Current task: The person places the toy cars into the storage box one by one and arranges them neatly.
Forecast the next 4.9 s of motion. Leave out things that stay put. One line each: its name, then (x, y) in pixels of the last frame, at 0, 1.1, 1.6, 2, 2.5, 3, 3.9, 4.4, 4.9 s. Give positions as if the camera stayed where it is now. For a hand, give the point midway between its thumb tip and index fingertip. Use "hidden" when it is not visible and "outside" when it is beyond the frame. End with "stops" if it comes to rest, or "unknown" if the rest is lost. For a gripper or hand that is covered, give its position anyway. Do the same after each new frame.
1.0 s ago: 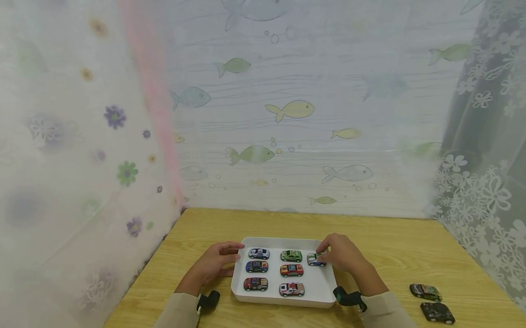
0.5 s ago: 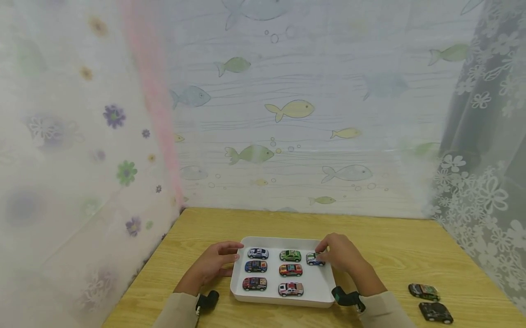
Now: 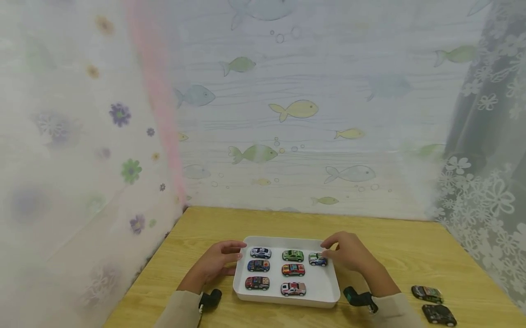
dark green patterned toy car: (427, 294) (427, 294) (426, 293) (426, 292) (427, 292) (420, 285) (386, 266) (362, 260) (341, 257)
right hand: (320, 251) (397, 271) (414, 288) (416, 290) (420, 293) (414, 286) (384, 266) (360, 261) (339, 257)

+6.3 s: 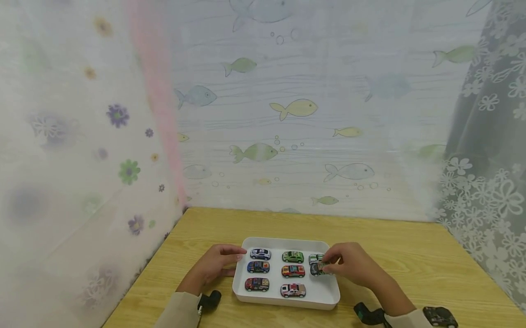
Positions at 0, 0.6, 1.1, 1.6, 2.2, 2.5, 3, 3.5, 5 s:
black toy car: (440, 317) (440, 317) (440, 317) (440, 317) (440, 317) (440, 317) (438, 316) hidden (374, 305)
right hand: (319, 266) (317, 271) (318, 272) (334, 264) (396, 282) (416, 291) (428, 304) unknown

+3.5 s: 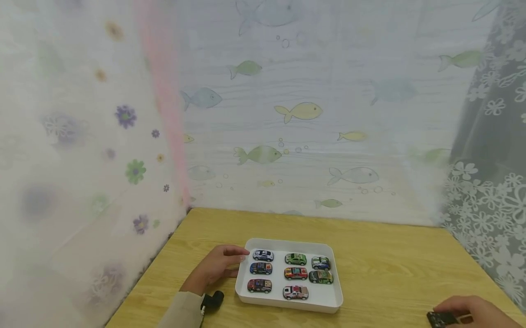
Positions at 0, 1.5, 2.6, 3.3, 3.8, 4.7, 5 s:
black toy car: hidden (379, 308) (359, 285) (336, 273) (326, 282) (325, 293) (324, 294)

